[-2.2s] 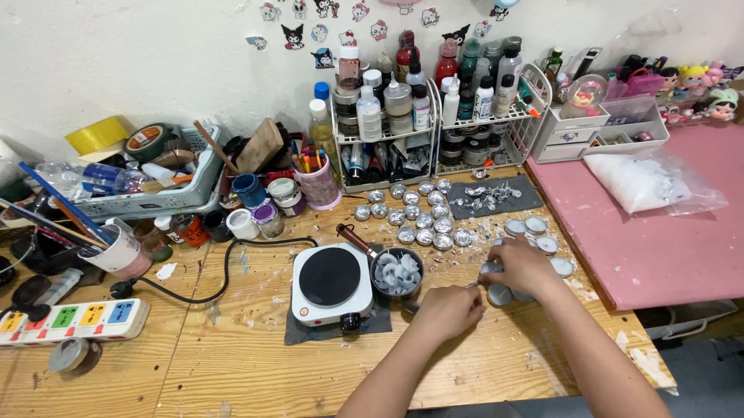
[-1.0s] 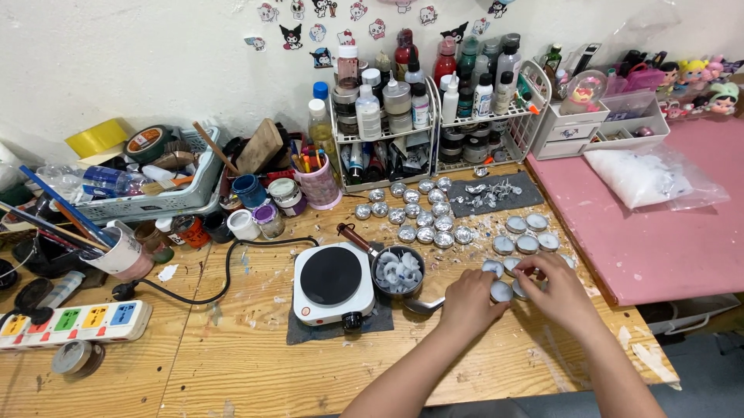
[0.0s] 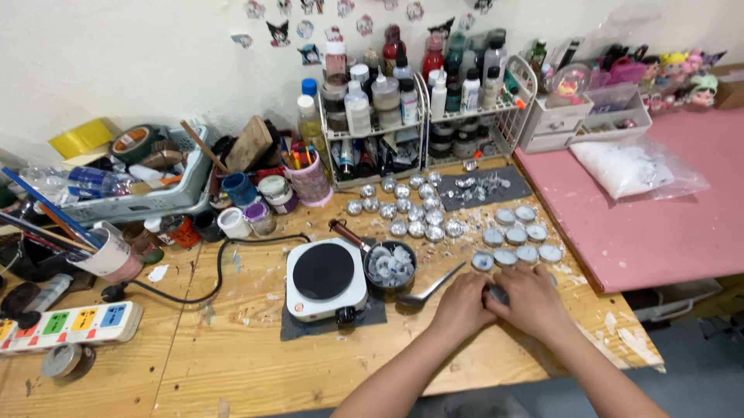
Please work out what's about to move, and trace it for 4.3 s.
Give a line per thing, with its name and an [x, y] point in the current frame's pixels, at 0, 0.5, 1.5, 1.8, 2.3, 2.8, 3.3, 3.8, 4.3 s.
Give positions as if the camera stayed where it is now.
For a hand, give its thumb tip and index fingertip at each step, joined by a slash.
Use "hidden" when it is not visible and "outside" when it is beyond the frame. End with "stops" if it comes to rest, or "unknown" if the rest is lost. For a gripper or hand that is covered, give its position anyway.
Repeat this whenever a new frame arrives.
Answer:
metal spoon: [431, 289] [446, 281] [505, 217] [461, 253] [450, 260] [461, 242] [463, 238] [454, 250] [453, 251]
tealight candle in metal cup: [495, 294] [455, 245] [394, 227] [394, 233] [396, 226] [400, 229] [400, 231] [391, 235] [388, 237]
left hand: [493, 319]/[483, 294] [467, 269]/[461, 241] [375, 213]/[407, 208] [375, 223]/[399, 223] [383, 220]/[401, 215] [388, 222]/[408, 217] [388, 223]/[408, 216] [378, 229]/[398, 225] [375, 224]/[400, 234]
right hand: [485, 298]/[493, 283] [476, 271]/[471, 265] [505, 199]/[477, 214] [429, 241]/[418, 240] [424, 245]/[421, 242] [436, 236]/[433, 238] [434, 231]/[432, 240] [436, 243]/[434, 245] [433, 246]/[433, 249]

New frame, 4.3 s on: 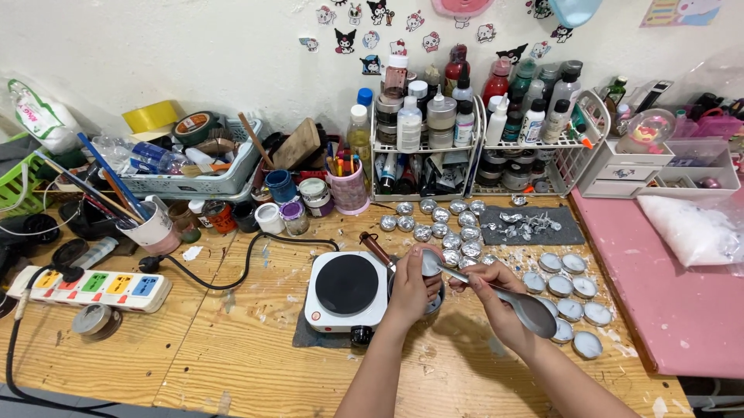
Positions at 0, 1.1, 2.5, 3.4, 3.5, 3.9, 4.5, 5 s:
metal spoon: [498, 291] [499, 291] [496, 296] [497, 301] [496, 301] [479, 313] [492, 293] [504, 282]
left hand: [416, 246]/[441, 261] [420, 252]/[441, 258] [420, 249]/[450, 244] [419, 249]/[452, 251] [416, 248]/[449, 249] [422, 254]/[448, 255] [428, 253]/[438, 250] [424, 254]/[439, 250]
right hand: [475, 281]/[474, 283] [472, 279]/[474, 285] [470, 280]/[469, 276] [474, 282]/[475, 282] [472, 284]/[473, 284] [456, 289]/[460, 287] [469, 283]/[463, 269] [479, 274]/[476, 271]

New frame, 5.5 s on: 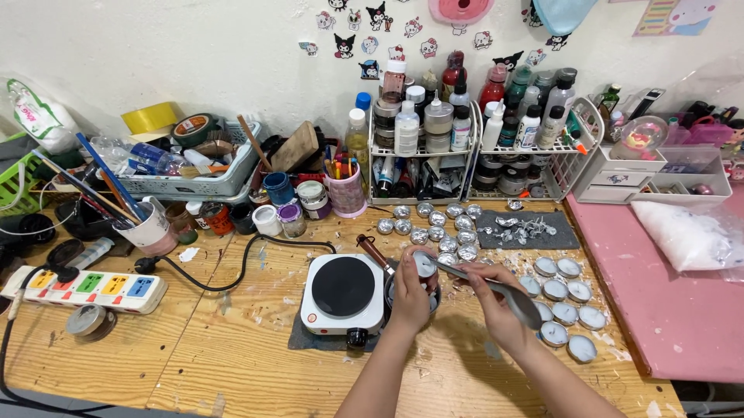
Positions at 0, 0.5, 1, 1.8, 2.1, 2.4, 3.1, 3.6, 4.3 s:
metal spoon: [492, 284] [494, 292] [492, 299] [494, 289] [500, 287] [486, 315] [497, 309] [473, 321] [500, 278]
left hand: [408, 256]/[434, 259] [416, 253]/[439, 262] [414, 253]/[434, 259] [409, 249]/[436, 264] [416, 254]/[442, 272] [417, 256]/[445, 272] [406, 246]/[441, 251] [421, 257]/[443, 251] [423, 260]/[442, 268]
right hand: [474, 280]/[468, 275] [472, 281]/[468, 279] [473, 289]/[471, 284] [475, 283]/[470, 280] [478, 284]/[474, 279] [459, 301]/[456, 292] [475, 293]/[476, 289] [454, 297]/[454, 288] [483, 271]/[479, 276]

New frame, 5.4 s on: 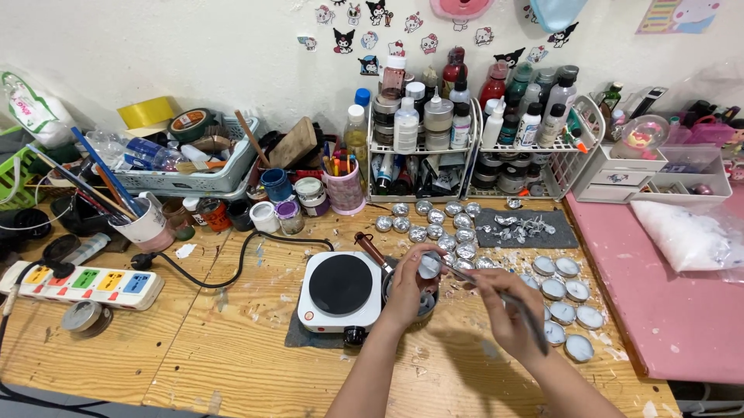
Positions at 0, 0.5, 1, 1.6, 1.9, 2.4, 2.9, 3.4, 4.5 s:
metal spoon: [503, 295] [485, 308] [484, 303] [493, 280] [493, 295] [489, 293] [489, 297] [501, 277] [499, 281]
left hand: [417, 252]/[441, 256] [421, 246]/[440, 238] [412, 248]/[438, 245] [417, 252]/[443, 256] [419, 250]/[444, 254] [419, 250]/[438, 235] [421, 251]/[439, 239] [421, 254]/[443, 248] [416, 252]/[439, 263]
right hand: [480, 287]/[478, 284] [466, 290]/[468, 288] [464, 286]/[463, 290] [481, 271]/[476, 279] [471, 285]/[470, 279] [475, 283]/[472, 281] [473, 282]/[471, 280] [486, 269]/[481, 273] [485, 272]/[482, 277]

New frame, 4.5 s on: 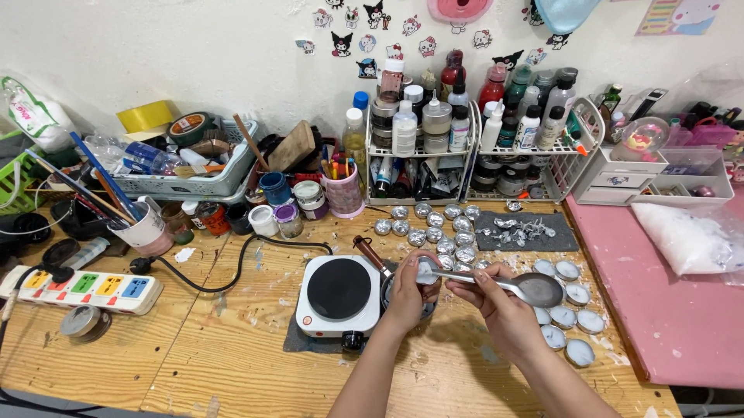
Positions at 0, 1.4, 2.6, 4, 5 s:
metal spoon: [498, 283] [500, 287] [493, 303] [493, 305] [502, 306]
left hand: [414, 255]/[437, 266] [419, 260]/[440, 267] [423, 259]/[446, 262] [416, 263]/[437, 257] [419, 256]/[438, 249]
right hand: [484, 275]/[481, 280] [477, 278]/[471, 280] [474, 291]/[471, 289] [468, 290]/[467, 290] [485, 290]/[484, 287]

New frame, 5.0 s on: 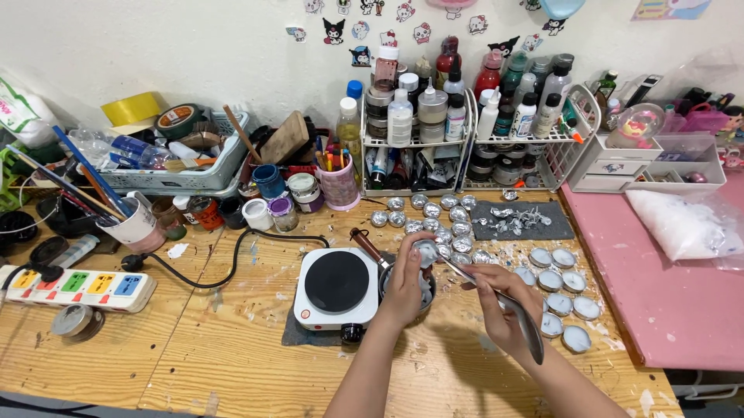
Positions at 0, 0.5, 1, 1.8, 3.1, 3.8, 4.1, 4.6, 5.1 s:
metal spoon: [498, 296] [492, 295] [491, 295] [486, 282] [490, 276] [491, 279] [479, 284] [478, 295] [470, 305]
tealight candle in metal cup: [424, 252] [430, 249] [427, 256] [427, 257] [424, 268] [425, 258] [406, 255] [405, 262] [402, 263]
left hand: [414, 248]/[432, 240] [416, 242]/[434, 229] [411, 242]/[435, 236] [414, 242]/[438, 243] [412, 249]/[434, 262] [412, 244]/[435, 251] [411, 252]/[415, 239] stops
right hand: [481, 281]/[480, 278] [473, 279]/[473, 278] [466, 279]/[469, 277] [467, 274]/[466, 277] [473, 269]/[469, 273] [474, 272]/[470, 270] [454, 278]/[450, 275] [451, 291]/[449, 287] [439, 295]/[437, 288]

